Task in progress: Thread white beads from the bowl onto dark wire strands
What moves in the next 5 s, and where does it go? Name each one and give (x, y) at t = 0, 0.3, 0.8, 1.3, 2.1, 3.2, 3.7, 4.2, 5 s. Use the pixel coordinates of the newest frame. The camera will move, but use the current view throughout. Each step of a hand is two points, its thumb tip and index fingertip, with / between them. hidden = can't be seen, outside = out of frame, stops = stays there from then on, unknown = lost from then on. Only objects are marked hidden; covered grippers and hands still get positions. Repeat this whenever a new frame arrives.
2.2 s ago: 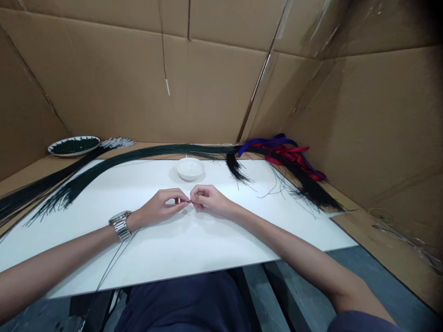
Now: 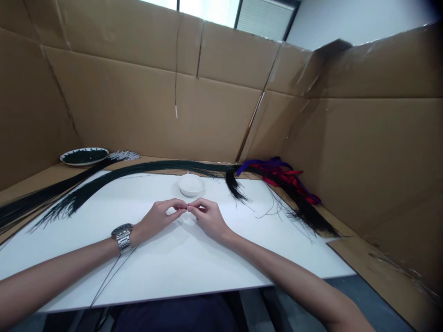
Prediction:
dark wire strand with white beads: (127, 253) (126, 253) (130, 252) (134, 250) (152, 238) (143, 241) (147, 240) (150, 243) (151, 242)
left hand: (185, 210)/(187, 208) (186, 210)/(187, 211) (185, 210)/(186, 212) (188, 213)/(190, 205) (183, 219)/(187, 226) (184, 207)/(184, 215) (187, 206)/(185, 215) (191, 216)/(189, 226) (189, 213)/(190, 223)
right hand: (189, 206)/(187, 209) (188, 207)/(187, 210) (189, 209)/(187, 211) (193, 202)/(193, 206) (203, 194)/(203, 197) (202, 202)/(202, 202) (207, 201)/(205, 204) (207, 209)/(203, 210) (204, 220)/(201, 207)

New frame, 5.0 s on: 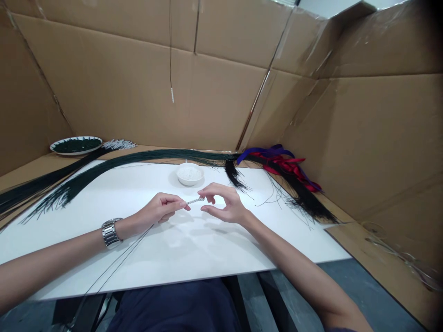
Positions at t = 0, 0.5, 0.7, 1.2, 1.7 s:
dark wire strand with white beads: (147, 231) (143, 234) (139, 239) (133, 227) (97, 232)
left hand: (186, 202)/(188, 212) (186, 200)/(188, 207) (186, 202)/(190, 207) (182, 182)/(183, 188) (151, 185)/(151, 198)
right hand: (202, 209)/(198, 196) (201, 196)/(200, 195) (204, 200)/(202, 200) (200, 182)/(198, 160) (155, 186)/(151, 185)

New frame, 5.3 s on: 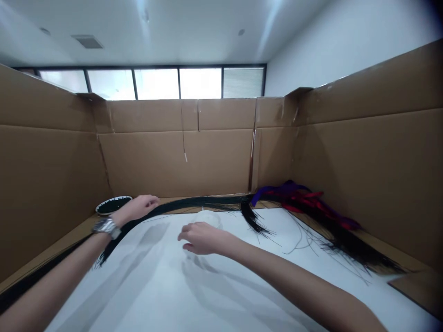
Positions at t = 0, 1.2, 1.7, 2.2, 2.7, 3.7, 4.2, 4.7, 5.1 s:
long dark wire strand: hidden (154, 301) (148, 291) (149, 275) (160, 250) (160, 253) (185, 295) (178, 309) (185, 299)
right hand: (185, 250)/(181, 247) (197, 276)/(187, 265) (177, 319)/(165, 287) outside (196, 295)/(188, 295) (258, 240)/(258, 248) (227, 243)/(225, 250) (232, 261)/(223, 249) (272, 267)/(270, 250)

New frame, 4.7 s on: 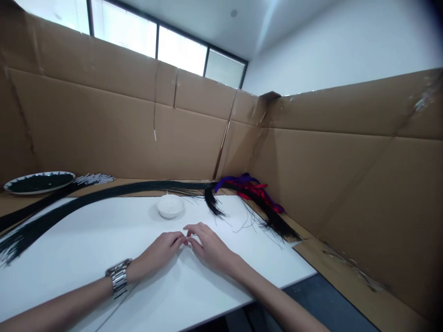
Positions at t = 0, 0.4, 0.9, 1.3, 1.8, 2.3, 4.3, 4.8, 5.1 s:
long dark wire strand: (129, 294) (138, 283) (139, 288) (145, 296) (149, 300) (142, 293) (99, 283) (113, 299) (95, 303)
thin dark wire strand: hidden hidden (243, 219) (207, 226) (209, 222) (231, 207) (143, 289) (144, 299) (126, 303)
left hand: (186, 236)/(187, 248) (183, 230)/(183, 240) (184, 231)/(185, 240) (196, 251)/(197, 266) (197, 259)/(194, 274) (191, 239)/(190, 253) unknown
right hand: (193, 241)/(185, 231) (225, 243)/(224, 229) (214, 239)/(214, 231) outside/(168, 297) (197, 280)/(191, 284) (206, 233)/(207, 240) (216, 221)/(215, 228) (192, 224)/(193, 231) (185, 226)/(186, 233)

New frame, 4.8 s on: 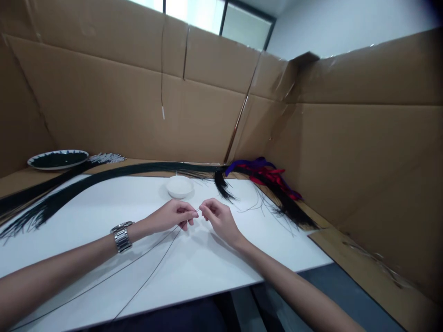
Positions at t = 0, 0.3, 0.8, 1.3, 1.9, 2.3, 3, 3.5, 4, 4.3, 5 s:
long dark wire strand: (125, 267) (110, 269) (113, 270) (113, 274) (125, 262) (138, 246) (93, 282) (95, 277) (96, 280) (95, 279) (91, 285)
thin dark wire strand: (154, 270) (137, 271) (138, 274) (135, 276) (139, 264) (150, 244) (114, 282) (114, 278) (112, 282) (112, 283) (110, 287)
small white bead: hidden hidden hidden hidden hidden hidden hidden (190, 202) (189, 212) (189, 214) (188, 216)
left hand: (199, 212)/(195, 220) (190, 212)/(187, 219) (186, 213)/(180, 222) (185, 213)/(179, 222) (184, 209)/(180, 218) (184, 206)/(179, 216) (184, 214)/(180, 221) (181, 215)/(179, 220) (180, 214)/(178, 220) (182, 217)/(178, 223) (182, 218)/(178, 224)
right hand: (201, 206)/(202, 212) (193, 207)/(194, 213) (185, 209)/(186, 216) (185, 212)/(186, 215) (191, 178)/(189, 181) (170, 180)/(171, 183) (185, 189)/(181, 191) (192, 203)/(190, 203) (192, 213)/(190, 211) stops

